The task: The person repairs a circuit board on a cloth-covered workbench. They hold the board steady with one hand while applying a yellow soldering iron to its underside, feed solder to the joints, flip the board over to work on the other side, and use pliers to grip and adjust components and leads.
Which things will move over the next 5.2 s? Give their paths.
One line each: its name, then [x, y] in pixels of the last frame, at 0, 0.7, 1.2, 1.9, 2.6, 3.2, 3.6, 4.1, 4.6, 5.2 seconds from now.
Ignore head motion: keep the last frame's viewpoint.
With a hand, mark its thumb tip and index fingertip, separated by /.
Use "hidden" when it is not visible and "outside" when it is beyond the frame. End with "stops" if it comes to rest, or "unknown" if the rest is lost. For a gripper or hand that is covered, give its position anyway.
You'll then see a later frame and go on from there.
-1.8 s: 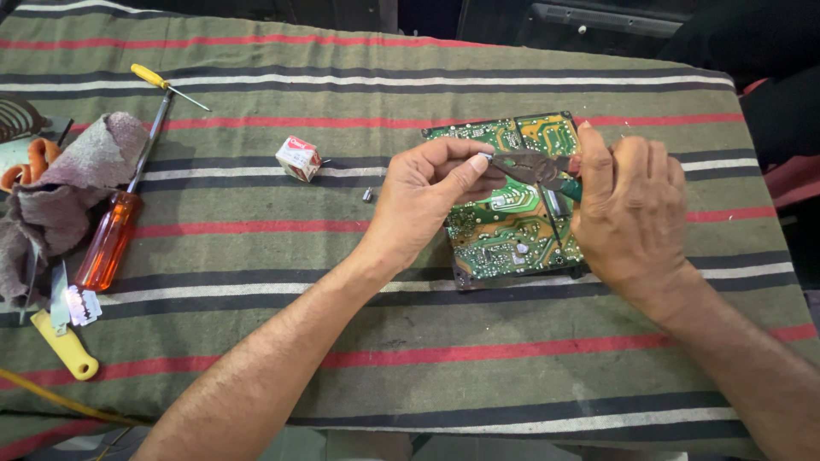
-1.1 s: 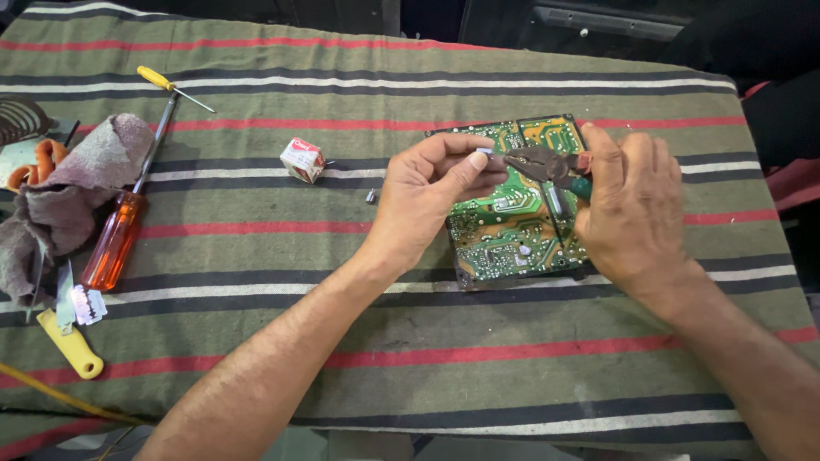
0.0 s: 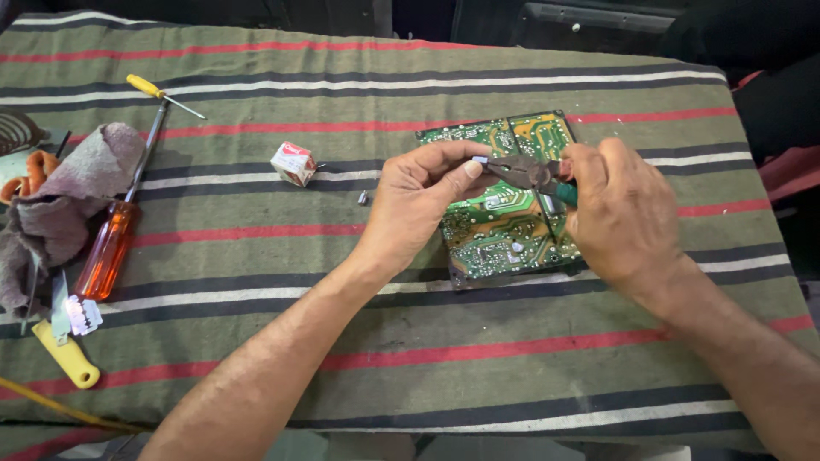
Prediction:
green-handled pliers: [548, 179] [650, 131] [656, 134] [667, 155] stops
small capacitor: [480, 159] [448, 150] [469, 155] [472, 162] [504, 197] [508, 205] [512, 204] [511, 206] [514, 204] [518, 204]
left hand: [475, 165]/[490, 150] [452, 153]/[450, 142] [464, 161]/[480, 151] [470, 169]/[483, 160] [500, 204]/[510, 192] [503, 213]/[513, 201] [503, 208]/[517, 201] [506, 212]/[518, 202] [500, 202]/[515, 201] [506, 204]/[517, 215]
right hand: [578, 188]/[568, 156] [632, 150]/[664, 136] [638, 148]/[672, 138] [616, 136]/[626, 126] [529, 209]/[522, 197] [527, 216]/[521, 204] [530, 213]/[519, 206] [529, 214]/[521, 206] [529, 218]/[528, 202] [527, 228]/[533, 219]

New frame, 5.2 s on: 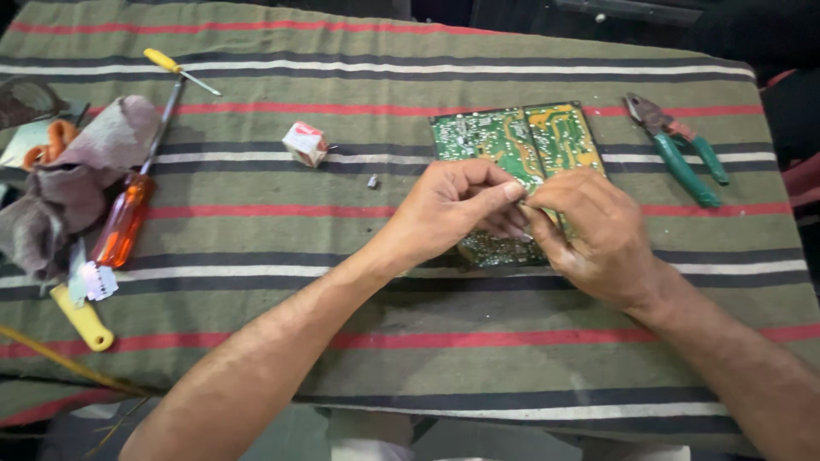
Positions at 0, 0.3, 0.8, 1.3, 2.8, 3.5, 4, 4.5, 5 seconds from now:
small capacitor: [523, 187] [417, 204] [185, 242] outside [524, 153] [515, 160] [517, 163] stops
yellow soldering iron: hidden outside outside outside [750, 189] [702, 201] [694, 204] stops
left hand: [510, 186]/[521, 198] [500, 146]/[509, 153] [184, 259]/[176, 228] outside [518, 159]/[526, 148] [514, 164]/[511, 154] [517, 167]/[516, 158] stops
right hand: [531, 212]/[537, 201] [540, 205]/[553, 199] [316, 235]/[306, 219] outside outside/[795, 197] [776, 226]/[782, 221] [760, 226]/[779, 207] [760, 235]/[785, 212] [754, 237]/[783, 215]

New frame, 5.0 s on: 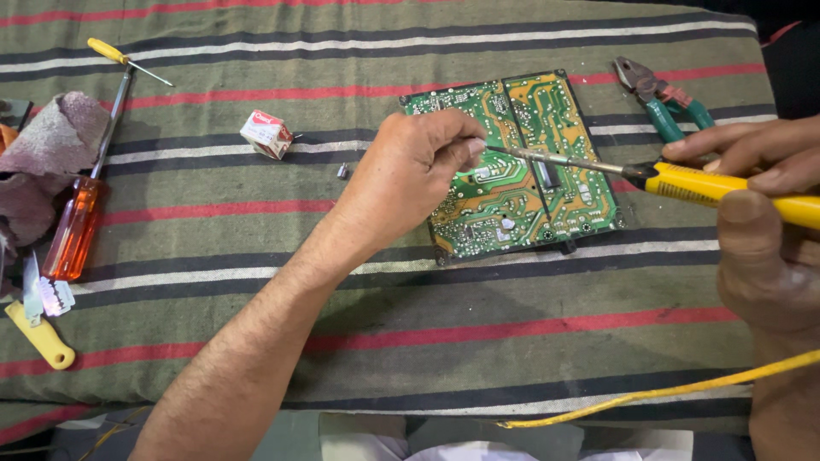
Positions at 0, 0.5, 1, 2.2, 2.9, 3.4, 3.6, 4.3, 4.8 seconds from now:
circuit board: [512, 168] [512, 168] [512, 168] [514, 166] [511, 166] [547, 82] [653, 56] [628, 83] [610, 98]
small capacitor: [480, 143] hidden hidden hidden hidden [432, 54] [471, 60] [581, 38] [610, 42]
yellow soldering iron: [664, 178] [672, 183] [669, 186] [684, 138] [519, 165] [646, 111] [769, 145] [768, 127] [753, 156]
left hand: [479, 147]/[482, 137] [476, 141]/[478, 146] [478, 141]/[480, 150] [415, 92]/[413, 102] [411, 92]/[414, 106] [419, 60]/[434, 52] [468, 69]/[476, 48] [577, 55]/[581, 29] [603, 60]/[603, 35]
right hand: [723, 206]/[755, 181] [731, 211]/[757, 185] [729, 219]/[755, 189] [675, 194]/[689, 175] [491, 267]/[504, 202] [609, 175]/[632, 162] [729, 130]/[759, 127] [749, 116]/[752, 90] [727, 141]/[733, 119]

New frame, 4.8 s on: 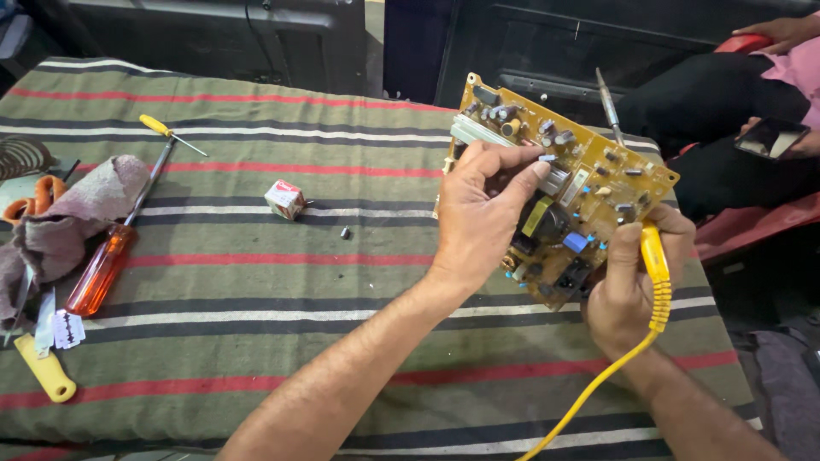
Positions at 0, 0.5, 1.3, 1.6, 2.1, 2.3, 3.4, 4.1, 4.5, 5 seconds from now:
circuit board: [553, 192] [551, 194] [545, 206] [545, 206] [543, 207] [543, 206] [541, 208] [547, 203] [536, 208] [534, 212]
small capacitor: [547, 158] [539, 162] [542, 167] [536, 165] [535, 170] [535, 169] [535, 171] [563, 146] [548, 150] [548, 148]
yellow soldering iron: [650, 238] [647, 244] [634, 253] [631, 258] [628, 264] [627, 263] [624, 267] [649, 227] [635, 217] [632, 216]
left hand: [543, 168]/[542, 153] [539, 173]/[539, 153] [533, 183]/[539, 154] [534, 180]/[530, 162] [531, 181]/[529, 167] [531, 182]/[531, 169] [530, 185]/[529, 172] [556, 158]/[558, 142] [544, 155]/[546, 142] [543, 152]/[547, 138]
right hand: [630, 227]/[635, 213] [624, 238]/[635, 221] [609, 249]/[622, 226] [606, 252]/[619, 235] [598, 257]/[619, 237] [599, 259]/[619, 238] [587, 264]/[614, 241] [631, 218]/[638, 205] [617, 209]/[624, 194] [614, 211]/[622, 195]

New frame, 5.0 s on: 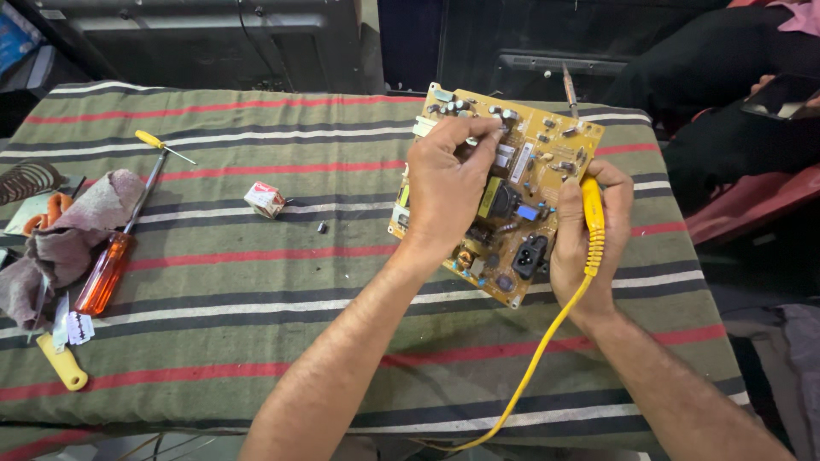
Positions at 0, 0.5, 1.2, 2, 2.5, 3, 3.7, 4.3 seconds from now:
circuit board: [497, 195] [496, 194] [492, 200] [495, 197] [455, 159] [424, 200] [432, 211] [435, 217]
yellow soldering iron: [591, 192] [589, 191] [583, 197] [581, 199] [500, 186] [404, 210] [508, 162] [515, 203]
left hand: [497, 135]/[500, 121] [498, 137]/[501, 123] [499, 147]/[500, 126] [495, 144]/[497, 127] [415, 159]/[437, 143] [362, 189]/[378, 195] [368, 208]/[386, 210] [371, 219]/[382, 222]
right hand: [570, 189]/[581, 172] [569, 190]/[580, 174] [562, 194]/[573, 179] [558, 197]/[574, 178] [463, 238]/[464, 213] [387, 273]/[388, 237] [535, 171]/[517, 161] [547, 185]/[521, 200]

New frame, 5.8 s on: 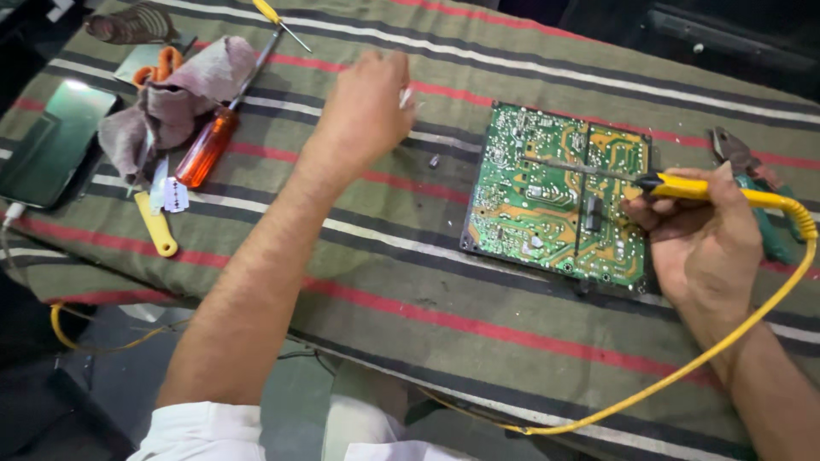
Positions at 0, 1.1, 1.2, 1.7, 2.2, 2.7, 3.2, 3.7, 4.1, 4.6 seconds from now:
yellow soldering iron: [669, 186] [663, 204] [658, 206] [648, 211] [643, 210] [642, 210] [639, 213] [636, 215] stops
small red and white solder box: [405, 99] [474, 146] [473, 149] [483, 170] [486, 171] [486, 173] [489, 177] stops
left hand: [413, 103]/[405, 81] [478, 160]/[485, 141] [476, 163]/[483, 144] [478, 184]/[488, 168] [480, 185]/[490, 166] [480, 184]/[491, 162] [479, 189]/[492, 160] [479, 185]/[488, 160] stops
right hand: [732, 179]/[681, 194] [719, 202]/[681, 217] [715, 204]/[680, 218] [700, 207]/[671, 218] [694, 206]/[666, 216] [695, 199]/[659, 212] [693, 197]/[657, 214] [689, 199]/[654, 214] [688, 202]/[651, 216] [685, 204]/[647, 215]

